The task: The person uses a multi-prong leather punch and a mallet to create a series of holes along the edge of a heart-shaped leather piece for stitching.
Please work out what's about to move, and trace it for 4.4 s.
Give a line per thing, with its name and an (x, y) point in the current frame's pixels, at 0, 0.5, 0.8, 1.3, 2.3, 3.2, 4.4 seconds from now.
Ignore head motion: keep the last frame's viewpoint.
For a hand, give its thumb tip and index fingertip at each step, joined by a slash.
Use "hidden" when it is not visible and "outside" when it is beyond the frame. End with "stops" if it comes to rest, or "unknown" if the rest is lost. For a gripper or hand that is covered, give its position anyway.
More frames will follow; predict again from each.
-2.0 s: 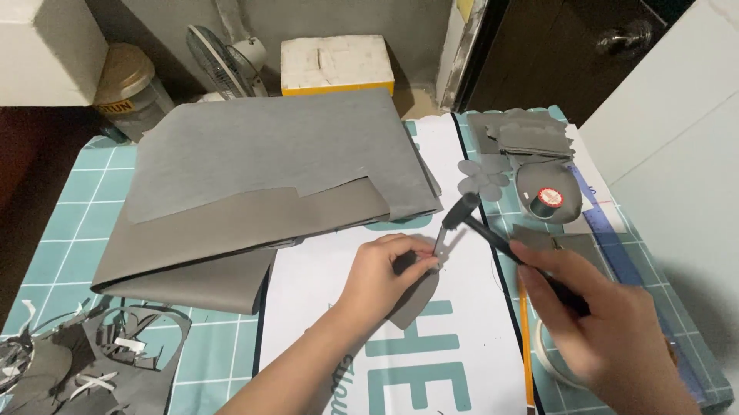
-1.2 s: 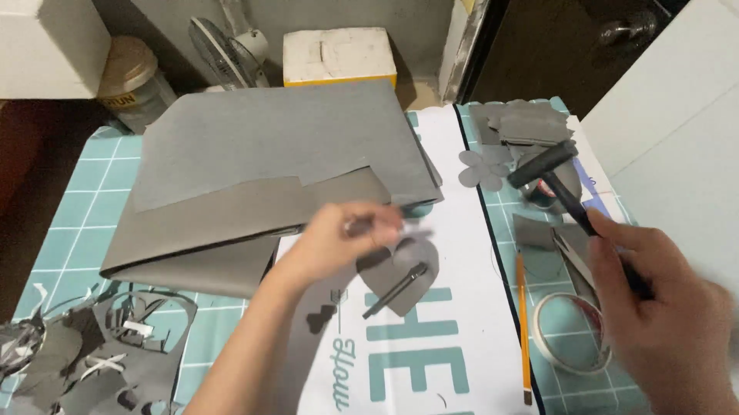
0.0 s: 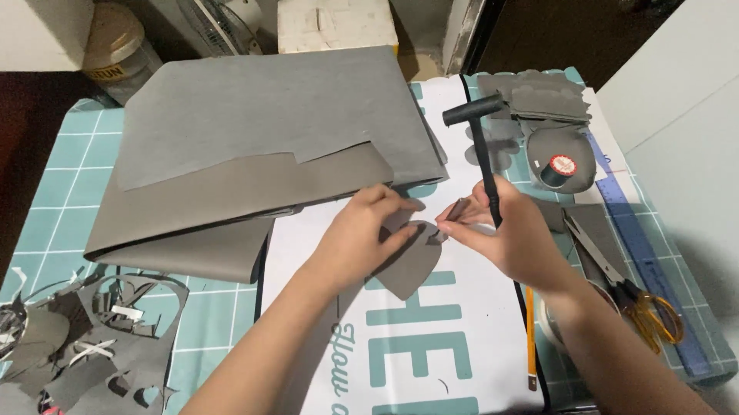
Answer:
black mallet: (483, 156) (528, 143) (560, 139) (533, 149) (515, 156) (508, 153) (467, 176)
metal multi-prong leather punch: (453, 216) (478, 194) (484, 191) (468, 205) (461, 211) stops
heart-shaped gray leather piece: (406, 258) (417, 257) (417, 265) (431, 280) (431, 278) (431, 276) (441, 285)
left hand: (414, 231)/(413, 213) (427, 258)/(428, 220) (421, 257)/(410, 220) (410, 244)/(413, 232) (413, 255)/(417, 240) (414, 254)/(420, 250) (452, 246)/(453, 218)
right hand: (446, 230)/(481, 213) (472, 201)/(493, 193) (481, 193)/(517, 183) (468, 202)/(501, 189) (457, 212)/(484, 196) (465, 212)/(492, 196) (452, 230)/(478, 219)

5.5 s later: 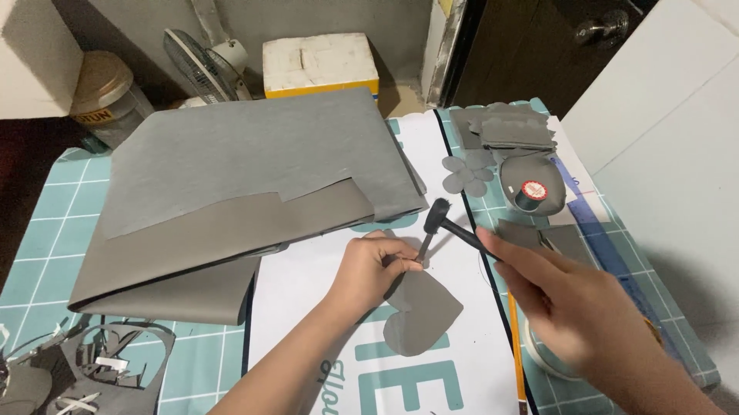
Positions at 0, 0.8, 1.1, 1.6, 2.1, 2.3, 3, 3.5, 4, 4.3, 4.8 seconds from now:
black mallet: (473, 239) (489, 246) (495, 248) (480, 251) (501, 243) (495, 250) (494, 250) (481, 256) (639, 245) (612, 227) (485, 253)
right hand: (512, 279)/(490, 234) (538, 287)/(529, 263) (529, 285)/(517, 255) (504, 293)/(493, 271) (520, 291)/(507, 256) (516, 296)/(500, 260) (539, 291)/(528, 260) (514, 295)/(500, 265) (595, 292)/(586, 272) (597, 280)/(605, 278) (522, 293)/(505, 263)

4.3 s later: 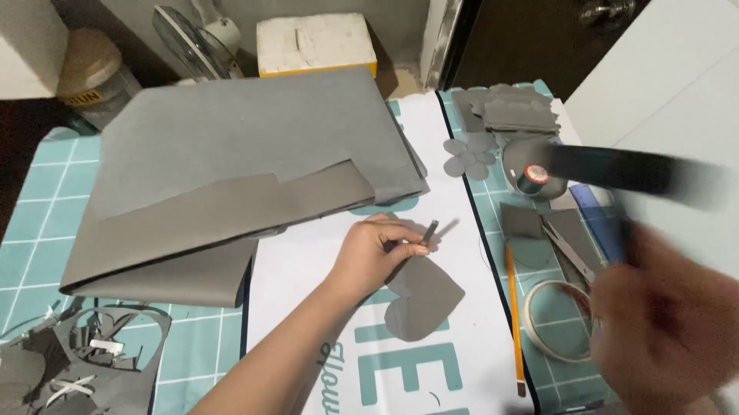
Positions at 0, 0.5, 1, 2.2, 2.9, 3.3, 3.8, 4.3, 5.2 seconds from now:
black mallet: (624, 213) (492, 240) (564, 233) (580, 225) (602, 236) (484, 244) (492, 242) (512, 235) (524, 224)
right hand: (606, 267)/(614, 265) (529, 281)/(512, 250) (573, 282)/(569, 251) (578, 271)/(580, 252) (581, 289)/(591, 258) (520, 291)/(506, 260) (520, 283)/(507, 254) (546, 285)/(537, 252) (563, 277)/(552, 243)

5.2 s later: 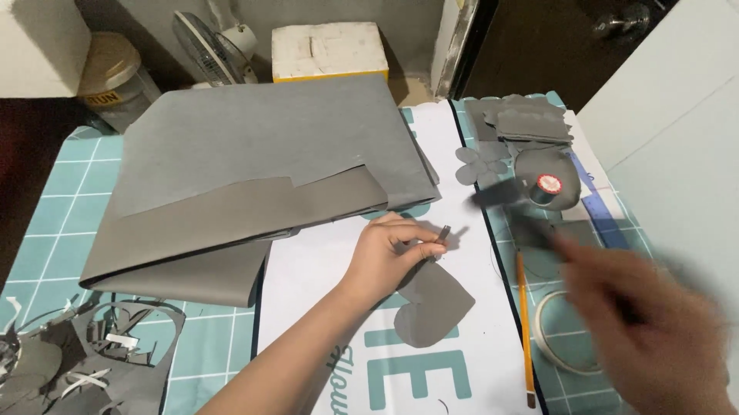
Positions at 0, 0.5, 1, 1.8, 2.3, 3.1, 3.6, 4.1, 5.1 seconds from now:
black mallet: (536, 227) (497, 253) (494, 250) (626, 242) (489, 254) (603, 232) (551, 234) (494, 244) (469, 178)
right hand: (574, 281)/(564, 247) (522, 294)/(506, 253) (535, 294)/(522, 266) (593, 302)/(586, 271) (537, 297)/(523, 274) (586, 285)/(568, 292) (583, 291)/(566, 276) (542, 299)/(523, 260) (434, 236)/(466, 226)

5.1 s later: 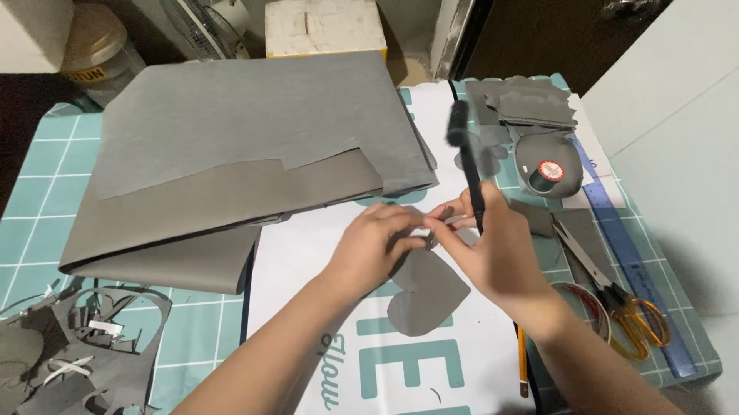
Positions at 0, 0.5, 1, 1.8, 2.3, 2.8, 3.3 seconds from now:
black mallet: (470, 167) (555, 166) (551, 169) (534, 166) (536, 173) (548, 150) (553, 150)
metal multi-prong leather punch: (440, 224) (458, 216) (465, 207) (471, 205) (469, 207) (473, 198) (477, 196)
heart-shaped gray leather piece: (426, 292) (420, 268) (431, 251) (428, 252) (428, 256) (426, 260) (423, 263)
left hand: (428, 239)/(428, 230) (408, 198)/(421, 224) (429, 210)/(434, 215) (423, 215)/(431, 217) (437, 231)/(437, 220) (437, 231)/(437, 218) (423, 239)/(425, 219)
right hand: (431, 227)/(465, 218) (445, 214)/(492, 220) (442, 201)/(491, 217) (446, 206)/(481, 205) (444, 207)/(475, 204) (461, 195)/(493, 192) (468, 193)/(500, 190)

